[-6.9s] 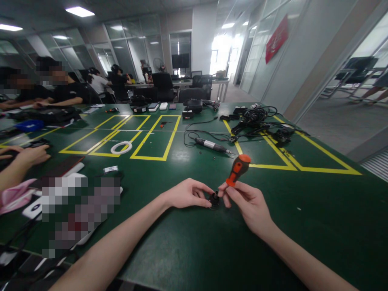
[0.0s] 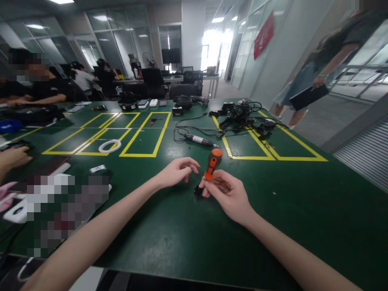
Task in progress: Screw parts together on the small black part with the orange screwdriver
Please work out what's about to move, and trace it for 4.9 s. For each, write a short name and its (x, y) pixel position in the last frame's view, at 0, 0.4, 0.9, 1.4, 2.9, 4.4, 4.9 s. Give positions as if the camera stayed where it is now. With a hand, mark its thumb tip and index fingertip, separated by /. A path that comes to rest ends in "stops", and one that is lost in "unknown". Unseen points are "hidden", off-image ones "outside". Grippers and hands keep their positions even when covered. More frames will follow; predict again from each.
left hand: (192, 172)/(199, 170) (201, 200)/(202, 188) stops

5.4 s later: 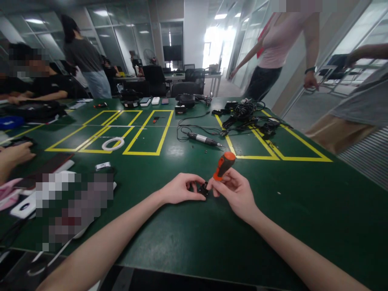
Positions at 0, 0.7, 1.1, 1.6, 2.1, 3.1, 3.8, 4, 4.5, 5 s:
orange and black screwdriver: (221, 170) (219, 171) (219, 167) (217, 167) (213, 173) (218, 172) (225, 164) (229, 168) (217, 168) (220, 165)
right hand: (211, 182)/(213, 180) (211, 182)/(212, 185) (212, 178)/(212, 181) (210, 178)/(210, 180) (210, 179)/(209, 183) (210, 181)/(211, 186) (218, 176)/(210, 180) (213, 178)/(215, 180) (212, 179)/(208, 184) (214, 176)/(212, 184)

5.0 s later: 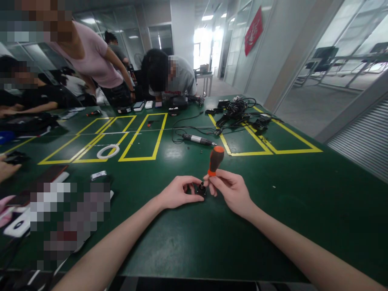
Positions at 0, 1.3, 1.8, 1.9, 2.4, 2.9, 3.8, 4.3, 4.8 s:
right hand: (208, 176)/(208, 184) (205, 181)/(211, 182) (202, 184)/(210, 184) (203, 182)/(208, 186) (204, 180)/(207, 185) (208, 178)/(208, 184) (202, 184)/(208, 184) stops

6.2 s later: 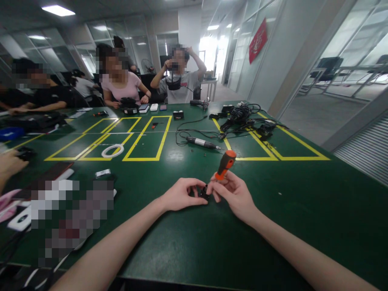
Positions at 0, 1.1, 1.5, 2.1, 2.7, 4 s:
orange and black screwdriver: (222, 169) (234, 176) (221, 165) (231, 169) (217, 171) (220, 172)
right hand: (213, 182)/(213, 184) (222, 172)/(220, 175) (220, 169)/(214, 169) (221, 179)/(216, 169) (210, 184)/(212, 176) (213, 183)/(214, 186)

